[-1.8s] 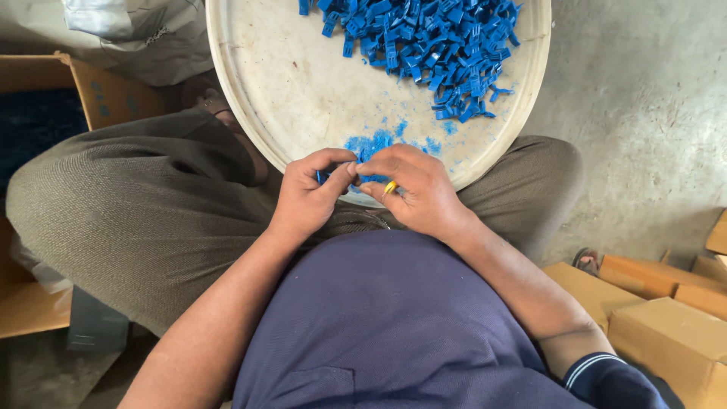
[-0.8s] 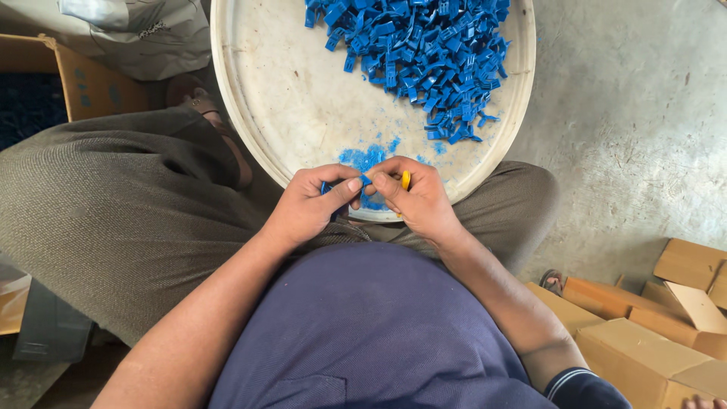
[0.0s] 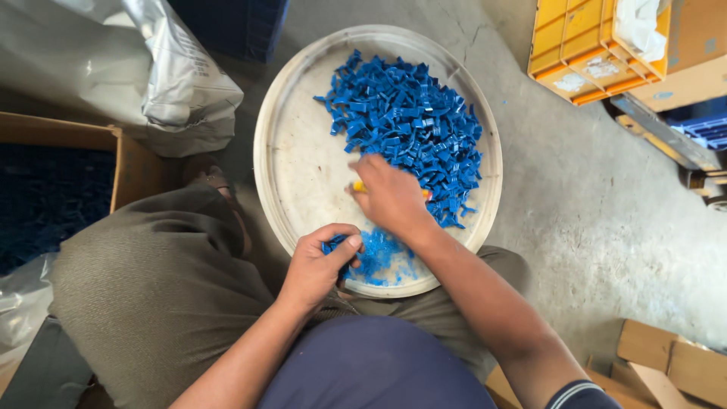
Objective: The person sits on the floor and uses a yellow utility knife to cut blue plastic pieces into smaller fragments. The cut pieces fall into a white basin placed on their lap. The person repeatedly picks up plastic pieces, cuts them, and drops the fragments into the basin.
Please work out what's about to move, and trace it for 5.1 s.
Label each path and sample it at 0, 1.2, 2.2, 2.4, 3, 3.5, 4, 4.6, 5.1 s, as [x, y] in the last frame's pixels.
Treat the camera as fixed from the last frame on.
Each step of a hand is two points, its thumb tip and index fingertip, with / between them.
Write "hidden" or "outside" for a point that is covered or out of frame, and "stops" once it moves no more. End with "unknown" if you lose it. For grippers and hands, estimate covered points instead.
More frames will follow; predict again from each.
yellow utility knife: [391, 190] [431, 211] [386, 226] [399, 220] [395, 244] [396, 239] [395, 240] [398, 240] [409, 225]
blue plastic clip: hidden [397, 212] [360, 232] [378, 223] [384, 248] [388, 245] [388, 245] [384, 238] [383, 226]
left hand: [358, 235]/[362, 235] outside [354, 234]/[357, 237] [366, 231]/[367, 233] [376, 245]/[379, 254] [379, 240]/[385, 247] [380, 239]/[388, 246] [376, 234]/[383, 241] [373, 228]/[380, 227]
right hand: [351, 190]/[353, 167] [409, 215]/[409, 205] [367, 233]/[373, 211] [379, 247]/[391, 218] [375, 260]/[399, 247] [375, 258]/[399, 243] [374, 258]/[399, 245] [376, 247]/[398, 243] [388, 233]/[392, 221]

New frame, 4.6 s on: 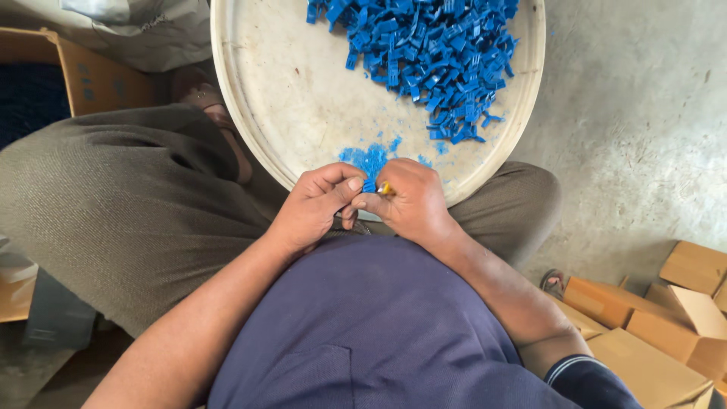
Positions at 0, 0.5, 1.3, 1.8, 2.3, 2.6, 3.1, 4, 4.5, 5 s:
yellow utility knife: [386, 189] [402, 169] [386, 186] [424, 172] [425, 175] [424, 178] [428, 172] [387, 184] [385, 188] [387, 196]
blue plastic clip: [369, 185] [367, 171] [368, 176] [366, 169] [369, 170] [370, 172] [363, 168] [374, 188] [376, 193] [373, 186]
left hand: [358, 181]/[369, 188] [353, 174]/[364, 171] [357, 176]/[361, 172] [358, 173]/[359, 165] [360, 176]/[360, 168] [361, 176]/[361, 168] [355, 174]/[360, 166] [368, 187]/[377, 192] [368, 188]/[379, 197] [361, 179]/[371, 185]
right hand: [356, 198]/[387, 192] [373, 179]/[381, 163] [350, 202]/[386, 191] [359, 196]/[383, 166] [364, 197]/[388, 179] [364, 199]/[391, 186] [362, 195]/[387, 170] [359, 206]/[384, 183] [358, 208]/[391, 192] [357, 201]/[392, 197]

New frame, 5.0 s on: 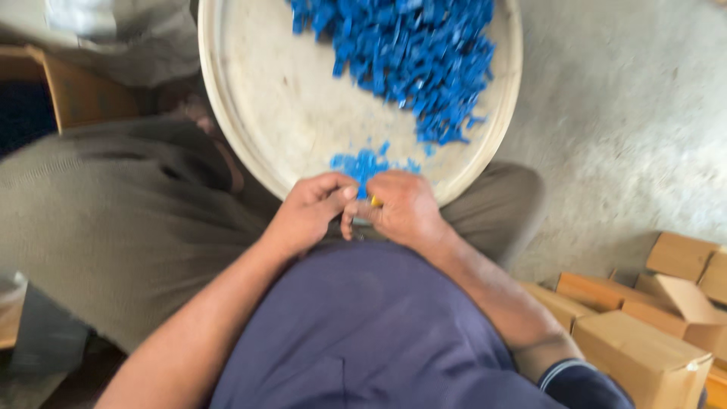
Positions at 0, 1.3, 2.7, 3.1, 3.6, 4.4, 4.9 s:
yellow utility knife: [376, 201] [393, 134] [375, 195] [386, 179] [371, 195] [369, 182] [382, 177]
blue plastic clip: [361, 191] [317, 178] hidden hidden hidden hidden hidden
blue plastic clip: hidden [366, 136] [362, 191] [355, 182] [342, 188] [352, 190] [355, 187]
left hand: [349, 185]/[360, 190] [343, 168]/[336, 152] [352, 188]/[358, 196] [352, 185]/[353, 176] [342, 170]/[347, 180] [348, 178]/[360, 183] [345, 177]/[355, 188]
right hand: [346, 207]/[381, 201] [365, 137]/[371, 131] [346, 207]/[380, 197] [364, 183]/[371, 182] [348, 203]/[354, 197] [339, 217]/[372, 185] [353, 202]/[368, 177]

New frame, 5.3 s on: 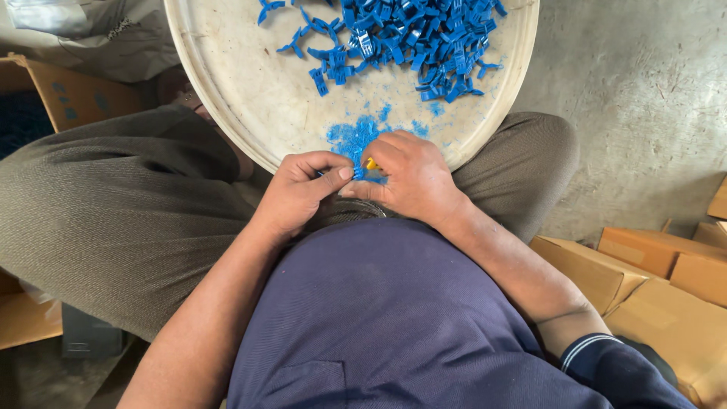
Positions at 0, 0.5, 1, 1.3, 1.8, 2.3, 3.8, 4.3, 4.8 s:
yellow utility knife: [371, 165] [376, 175] [375, 172] [373, 173] [374, 168] [389, 151] [412, 152] stops
blue plastic clip: [359, 174] [360, 173] [364, 180] [363, 178] [359, 173] [354, 159] [354, 156] [354, 158] [344, 152]
left hand: [348, 171]/[356, 174] [350, 171]/[356, 177] [353, 175]/[361, 181] [353, 174]/[361, 178] [349, 169]/[357, 173] [341, 159]/[352, 154] [346, 162]/[346, 152] [346, 163]/[346, 153] [340, 157]/[344, 147]
right hand: [345, 194]/[372, 166] [345, 190]/[381, 177] [345, 198]/[381, 176] [344, 195]/[382, 177] [347, 187]/[376, 172] [361, 165]/[367, 146] [348, 186]/[373, 156] [351, 185]/[376, 166] [348, 184]/[374, 159]

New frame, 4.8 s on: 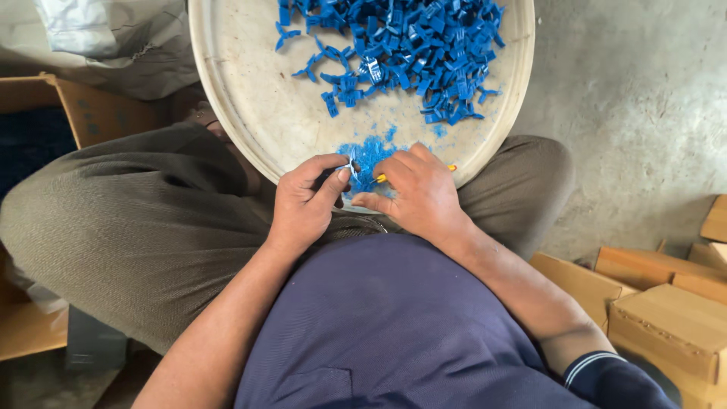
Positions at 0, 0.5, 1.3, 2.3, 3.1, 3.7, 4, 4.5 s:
yellow utility knife: [413, 174] [403, 175] [377, 104] [388, 172] [378, 187] [387, 176] [402, 157] [382, 177]
blue plastic clip: [351, 169] [352, 172] [310, 168] hidden hidden hidden hidden hidden
blue plastic clip: [331, 103] [331, 103] [327, 107] [368, 182] [369, 193] [357, 183] [359, 170] [360, 180]
left hand: [347, 174]/[350, 165] [350, 178]/[350, 168] [332, 165]/[330, 158] [358, 184]/[365, 183] [359, 189]/[367, 195] [357, 184]/[362, 183] [357, 182]/[354, 167] [352, 176]/[362, 178]
right hand: [354, 200]/[380, 176] [355, 191]/[366, 172] [340, 110]/[330, 94] [362, 202]/[378, 173] [351, 208]/[386, 192] [359, 182]/[381, 181] [374, 163]/[379, 168] [353, 200]/[373, 179]

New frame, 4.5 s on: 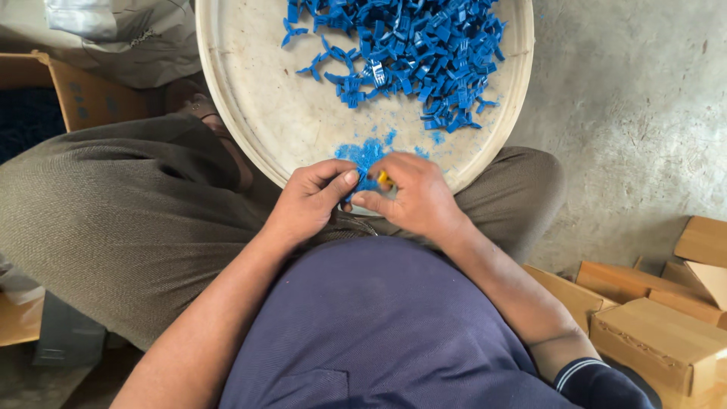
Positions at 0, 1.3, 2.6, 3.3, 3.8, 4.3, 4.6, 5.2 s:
yellow utility knife: [384, 178] [380, 187] [392, 169] [378, 180] [402, 189] [418, 171] stops
blue plastic clip: [360, 181] [374, 198] [364, 176] [364, 178] [364, 179] [364, 171] [364, 171] [355, 169]
left hand: [353, 177]/[363, 179] [364, 196]/[371, 204] [353, 177]/[359, 171] [356, 179]/[358, 172] [354, 180]/[356, 173] [356, 177]/[355, 167] [356, 176]/[356, 167] [350, 174]/[351, 165]
right hand: [355, 199]/[375, 180] [355, 220]/[387, 196] [364, 194]/[379, 168] [346, 204]/[378, 183] [347, 204]/[385, 195] [357, 199]/[378, 169] [360, 200]/[383, 179] [357, 196]/[385, 181]

